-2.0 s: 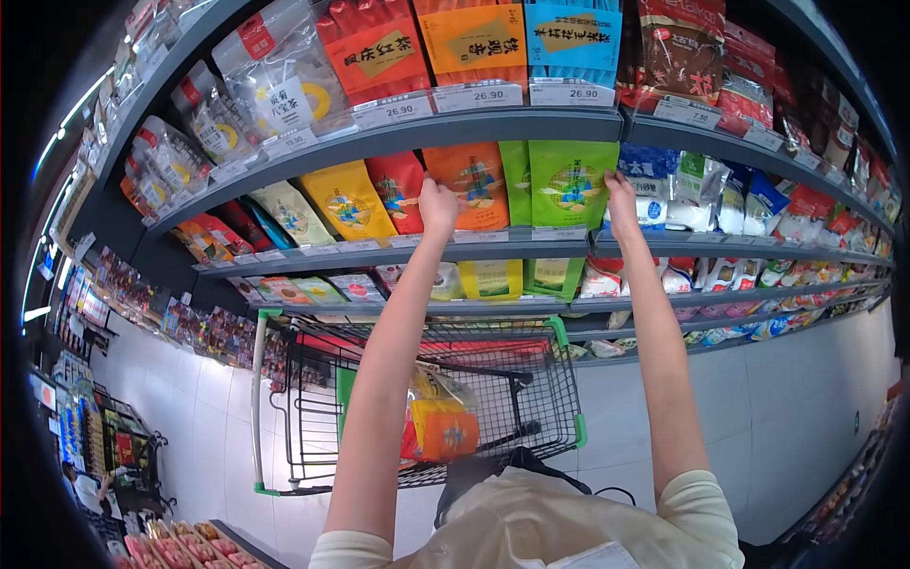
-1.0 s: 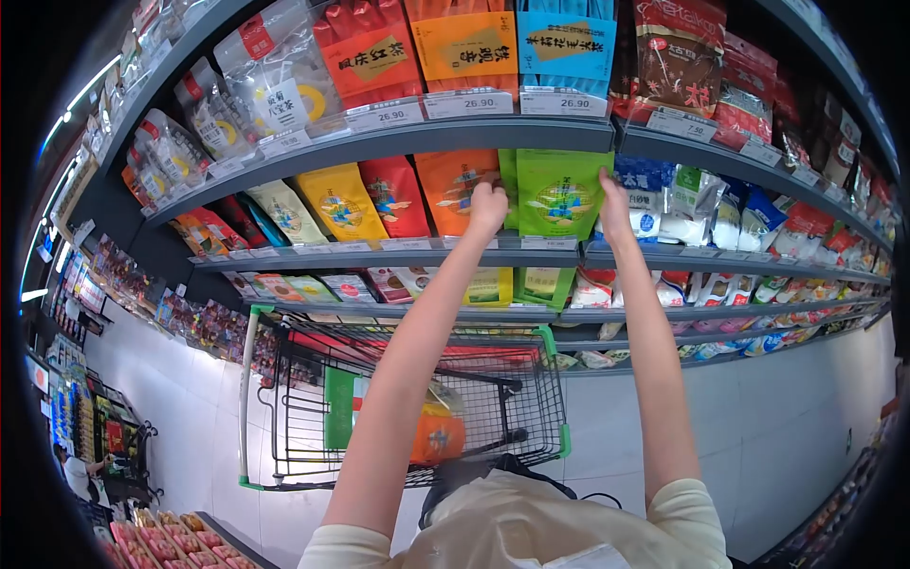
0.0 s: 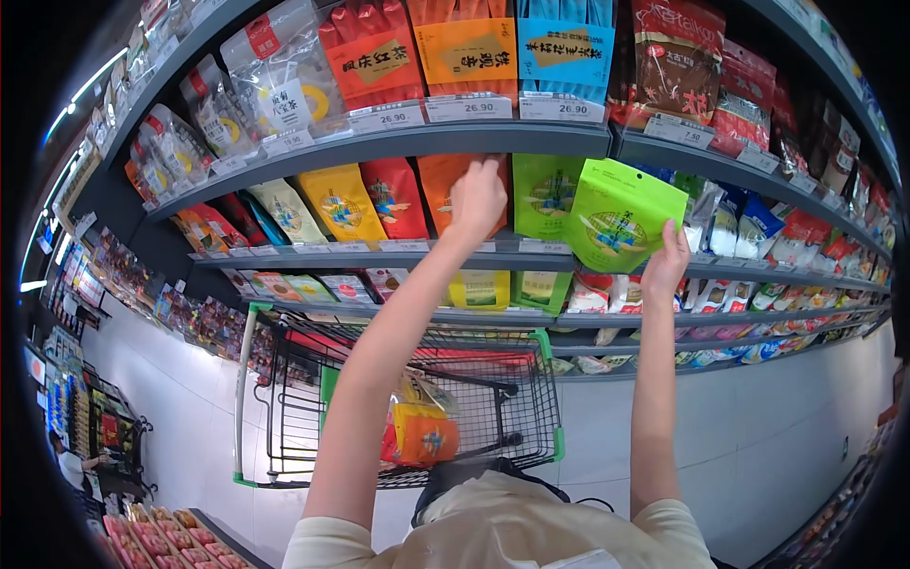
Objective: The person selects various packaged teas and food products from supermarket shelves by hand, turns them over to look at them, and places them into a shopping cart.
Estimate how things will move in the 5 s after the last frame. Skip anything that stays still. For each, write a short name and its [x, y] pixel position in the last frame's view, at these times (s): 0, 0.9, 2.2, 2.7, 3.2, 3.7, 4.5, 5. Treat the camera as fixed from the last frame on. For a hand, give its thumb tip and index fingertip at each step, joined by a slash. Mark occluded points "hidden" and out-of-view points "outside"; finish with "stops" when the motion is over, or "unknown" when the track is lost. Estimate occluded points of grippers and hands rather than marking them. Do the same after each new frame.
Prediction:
lime green tea pouch: [621, 219] [537, 271] [382, 324] [397, 319] [403, 320] [460, 422] [479, 431] [383, 444]
left hand: [492, 178]/[494, 159] [473, 249]/[465, 219] [339, 384]/[351, 363] [331, 378]/[341, 367] [335, 384]/[347, 372] [404, 425]/[409, 419] [453, 436]/[451, 437] [381, 445]/[383, 440]
right hand: [673, 221]/[662, 210] [594, 250]/[579, 240] [348, 419]/[342, 393] [377, 379]/[376, 371] [390, 381]/[386, 374] [439, 427]/[439, 418] [462, 469]/[463, 458] [464, 485]/[467, 476]

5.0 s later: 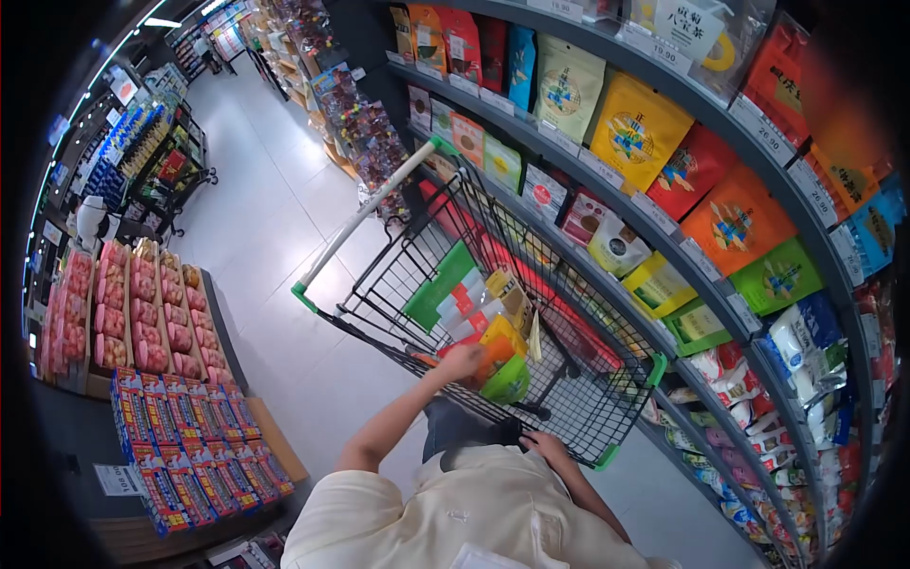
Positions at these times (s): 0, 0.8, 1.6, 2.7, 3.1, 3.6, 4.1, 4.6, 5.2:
dark green and white tea pouch: hidden [443, 121] [443, 121] [443, 121] [443, 121] [406, 109] [369, 153] [378, 158] [350, 171]
wire shopping cart with green trim: [486, 313] [456, 302] [413, 262] [402, 244] [400, 241] [398, 239] [409, 246] stops
left hand: [481, 356]/[484, 352] [351, 321]/[351, 318] [313, 277]/[314, 275] [304, 267]/[307, 265] [300, 261]/[305, 258] [307, 236]/[311, 232] [305, 163]/[327, 166] [320, 171]/[341, 174] [332, 184]/[335, 171]
right hand: [522, 440]/[525, 433] [489, 428]/[495, 424] [426, 378]/[431, 375] [420, 225]/[428, 222] [441, 110]/[445, 109] [401, 100]/[405, 99] [382, 111]/[385, 114] [357, 168]/[370, 165] [324, 175]/[334, 159]

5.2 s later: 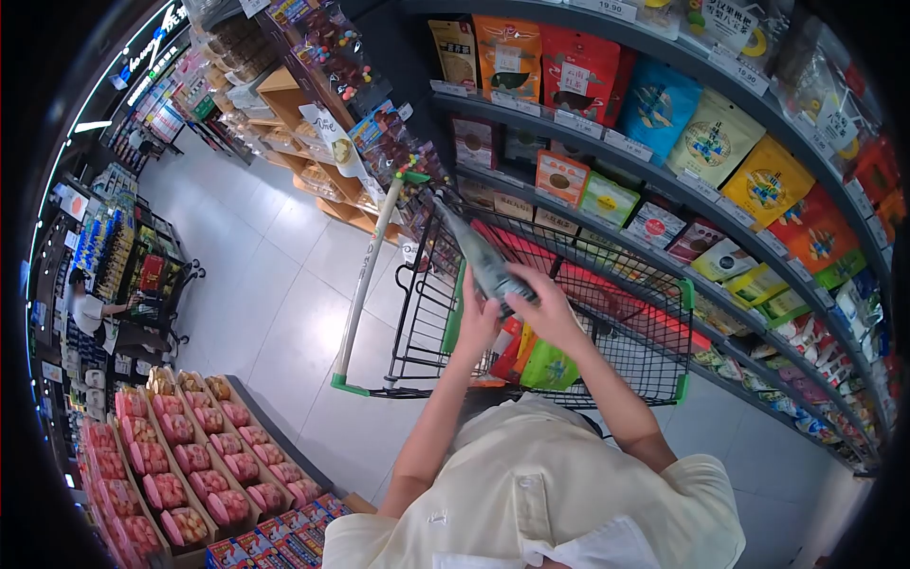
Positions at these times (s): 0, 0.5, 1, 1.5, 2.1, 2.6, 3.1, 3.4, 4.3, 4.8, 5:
dark green and white tea pouch: [486, 263] [473, 246] [489, 264] [534, 353] [600, 328] [584, 344] stops
dark green and white tea pouch: [522, 145] [522, 145] [522, 145] [522, 145] [522, 145] [522, 145] [522, 145] [522, 145] [518, 166] [501, 285] [495, 310]
left hand: [497, 297]/[472, 270] [439, 278]/[481, 269] [451, 282]/[466, 274] [507, 343]/[507, 332] [571, 356]/[569, 350] [468, 322]/[470, 315] [415, 305]/[419, 290] [417, 304]/[422, 292] [419, 298]/[423, 290] [430, 287]/[427, 276] [445, 302]/[451, 294]
right hand: [512, 297]/[512, 268] [542, 280]/[541, 254] [540, 293]/[534, 280] [567, 349]/[568, 350] [602, 334]/[603, 341] [567, 280]/[567, 271] [537, 125]/[530, 117] [534, 108]/[523, 99] [519, 157]/[526, 156] [527, 253]/[525, 244] [518, 266]/[517, 267]

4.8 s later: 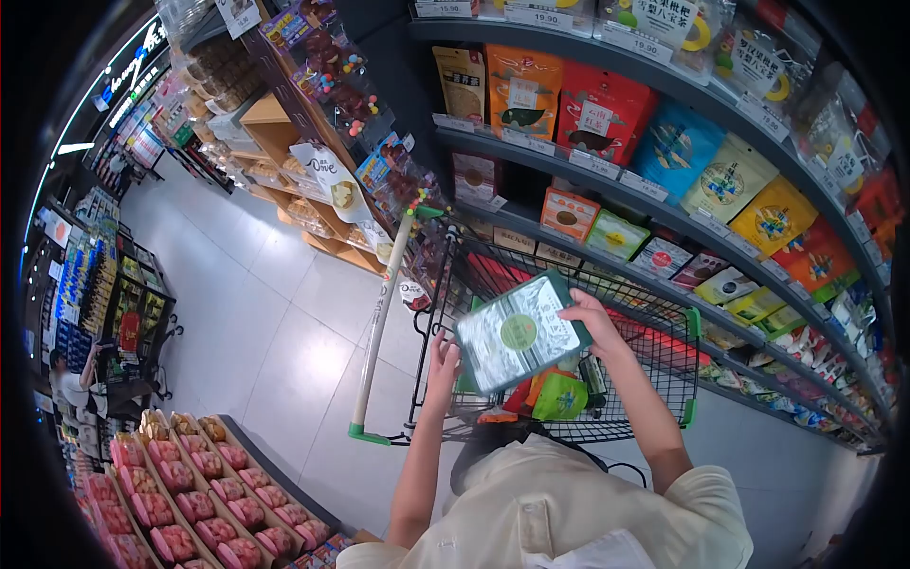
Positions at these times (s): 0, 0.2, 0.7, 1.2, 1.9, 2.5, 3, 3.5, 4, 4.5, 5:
dark green and white tea pouch: [519, 333] [513, 358] [461, 400] [497, 422] [491, 389] [529, 300] [575, 311] [596, 300] [569, 312] [580, 339] [612, 385]
left hand: [454, 347]/[447, 333] [470, 361]/[472, 349] [428, 394]/[442, 391] [447, 401]/[462, 402] [434, 372]/[450, 370] [491, 336]/[492, 340] [557, 359]/[557, 363] [609, 372]/[599, 344] [555, 346]/[560, 343] [571, 373]/[575, 357] [627, 377]/[613, 374]
right hand: [559, 312]/[556, 301] [550, 325]/[548, 326] [506, 217]/[504, 209] [512, 206]/[510, 203] [504, 224]/[506, 218] [566, 325]/[552, 322] [637, 344]/[619, 336] [638, 351]/[635, 335] [647, 360]/[652, 340] [638, 392]/[647, 353] [641, 412]/[640, 398]

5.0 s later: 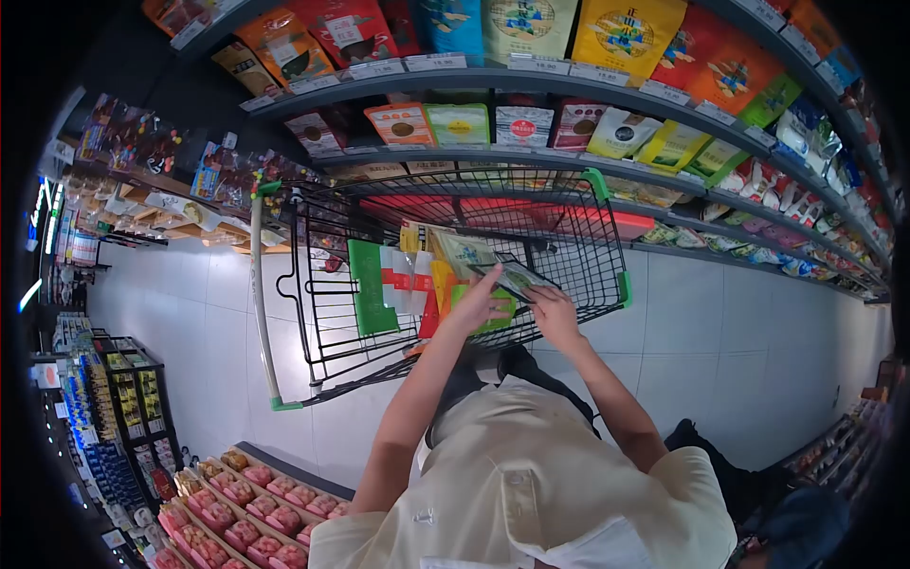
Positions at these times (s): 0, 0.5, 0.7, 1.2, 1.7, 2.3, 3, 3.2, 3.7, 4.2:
dark green and white tea pouch: [515, 280] [546, 290] stops
navy and white tea pouch with red circle: [523, 127] [523, 127] [523, 127] [523, 127] [518, 131] [511, 188] [531, 181] [528, 183] [508, 176] [514, 177]
left hand: [495, 270]/[491, 270] [537, 289]/[530, 279] [524, 296]/[517, 285] [460, 338]/[458, 330] [458, 335]/[458, 328] [484, 207]/[463, 181] [509, 196]/[513, 191] [507, 201]/[496, 187] [501, 213]/[496, 200] [472, 210]/[473, 192]
right hand: [536, 306]/[528, 290] [534, 317]/[537, 308] [534, 318]/[537, 313] [547, 176]/[548, 166] [539, 125]/[538, 117] [535, 124]/[541, 122] [588, 210]/[579, 191] [584, 209]/[578, 192] [547, 268]/[540, 233] [583, 207]/[578, 181]

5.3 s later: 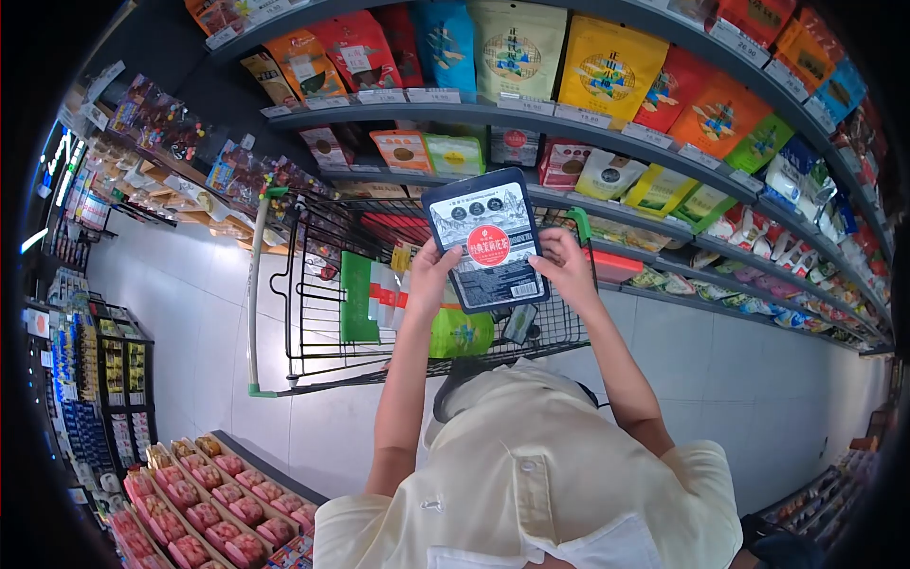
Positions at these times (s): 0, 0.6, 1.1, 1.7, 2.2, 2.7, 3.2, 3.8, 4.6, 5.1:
navy and white tea pouch with red circle: [486, 242] [532, 277] [520, 274] [527, 286] stops
red and white tea pouch: [564, 164] [564, 164] [564, 164] [564, 164] [564, 164] [564, 164] [564, 163] [556, 172] [486, 223] [490, 205]
left hand: [460, 248]/[462, 235] [491, 316]/[488, 308] [485, 329]/[484, 324] [425, 352]/[426, 350] [426, 349]/[428, 349] [427, 351]/[429, 347] [439, 348]/[439, 345] [500, 293]/[488, 274] [443, 209]/[450, 204] [461, 233]/[435, 204]
right hand: [535, 257]/[539, 241] [543, 280]/[547, 276] [514, 274]/[515, 271] [510, 118]/[517, 110] [519, 134]/[524, 121] [574, 152]/[572, 138] [590, 164]/[586, 156] [588, 188]/[589, 184] [534, 253]/[530, 223] [531, 244]/[535, 220]

